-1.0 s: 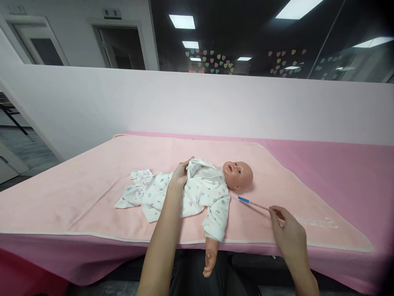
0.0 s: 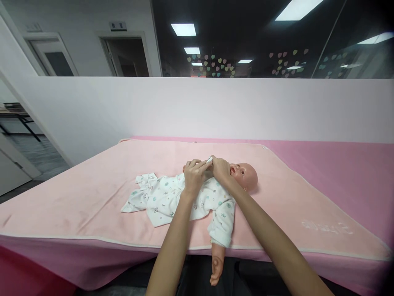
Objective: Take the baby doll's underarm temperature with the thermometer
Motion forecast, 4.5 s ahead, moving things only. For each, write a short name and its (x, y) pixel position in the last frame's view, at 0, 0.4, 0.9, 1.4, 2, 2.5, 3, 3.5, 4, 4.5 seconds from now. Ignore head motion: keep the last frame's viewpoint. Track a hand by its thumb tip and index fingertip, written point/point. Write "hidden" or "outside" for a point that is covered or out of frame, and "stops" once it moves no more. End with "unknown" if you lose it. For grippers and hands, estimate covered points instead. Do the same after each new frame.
left hand: (201, 169)/(212, 161) (177, 172)/(179, 155) (183, 159)/(191, 153) (206, 168)/(199, 171) (204, 168)/(198, 175) stops

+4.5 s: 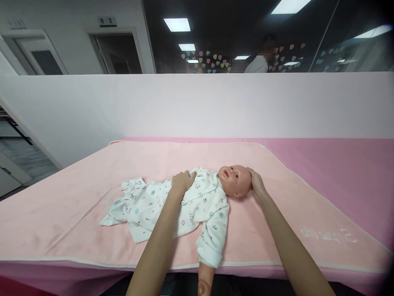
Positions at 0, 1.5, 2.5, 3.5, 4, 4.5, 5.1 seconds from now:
thin thermometer with blue cap: hidden hidden hidden (214, 171) (223, 168) (257, 214) (257, 216)
left hand: (196, 172)/(189, 178) (195, 172)/(190, 174) (206, 171)/(208, 169) (194, 163)/(194, 165) (209, 177)/(213, 171) (210, 178)/(211, 172) (209, 182)/(215, 178)
right hand: (246, 168)/(240, 171) (247, 167)/(243, 171) (247, 167)/(240, 169) (217, 173)/(214, 175) (248, 172)/(240, 171) (274, 223)/(270, 219) (212, 189)/(208, 187)

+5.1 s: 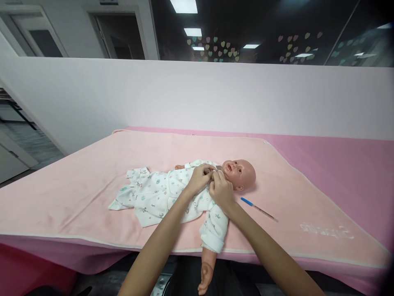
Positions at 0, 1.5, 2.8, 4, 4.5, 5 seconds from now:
left hand: (213, 174)/(218, 170) (218, 175)/(222, 173) (214, 175)/(217, 176) (214, 178)/(208, 181) (207, 185)/(206, 179) (202, 179)/(201, 175)
right hand: (215, 181)/(211, 179) (221, 175)/(219, 173) (220, 176)/(218, 173) (220, 175)/(217, 171) (220, 176)/(215, 171) (204, 179)/(202, 176)

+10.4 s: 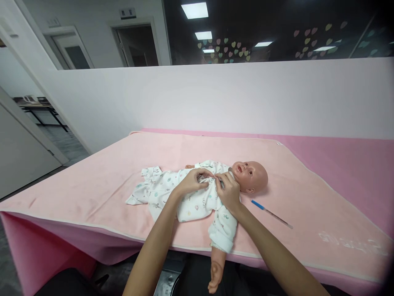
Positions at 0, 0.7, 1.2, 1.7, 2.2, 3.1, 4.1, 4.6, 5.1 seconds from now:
left hand: (211, 183)/(215, 178) (191, 181)/(199, 181) (195, 179)/(199, 183) (198, 189)/(201, 186) (198, 189)/(199, 186) (196, 188)/(198, 186) (194, 183)/(184, 188) (195, 182)/(192, 183) (200, 191)/(200, 188)
right hand: (218, 178)/(214, 177) (213, 182)/(208, 176) (203, 187)/(202, 186) (203, 184)/(200, 184) (202, 184)/(201, 185) (203, 183)/(201, 183) (205, 182)/(202, 182) (228, 189)/(222, 184) (280, 224)/(276, 222)

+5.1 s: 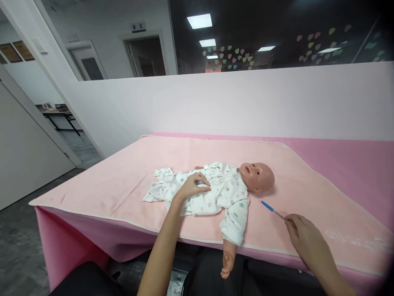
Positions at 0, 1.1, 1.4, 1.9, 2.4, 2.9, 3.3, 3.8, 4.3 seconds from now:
thin thermometer with blue cap: (279, 215) (271, 211) (276, 195) (271, 210) (297, 199) (272, 203) (270, 208) stops
left hand: (211, 190)/(210, 187) (205, 175)/(206, 176) (205, 175)/(206, 176) (205, 175)/(207, 176) (205, 175)/(207, 176) (212, 167)/(214, 167) (236, 177)/(237, 176) (229, 178)/(232, 180) (230, 177)/(228, 182)
right hand: (286, 222)/(283, 220) (281, 191)/(275, 193) (277, 191)/(271, 192) (277, 192)/(271, 191) (279, 190)/(274, 188) (281, 196)/(277, 196) (287, 201)/(283, 197) (232, 180)/(225, 170) (235, 177)/(236, 167)

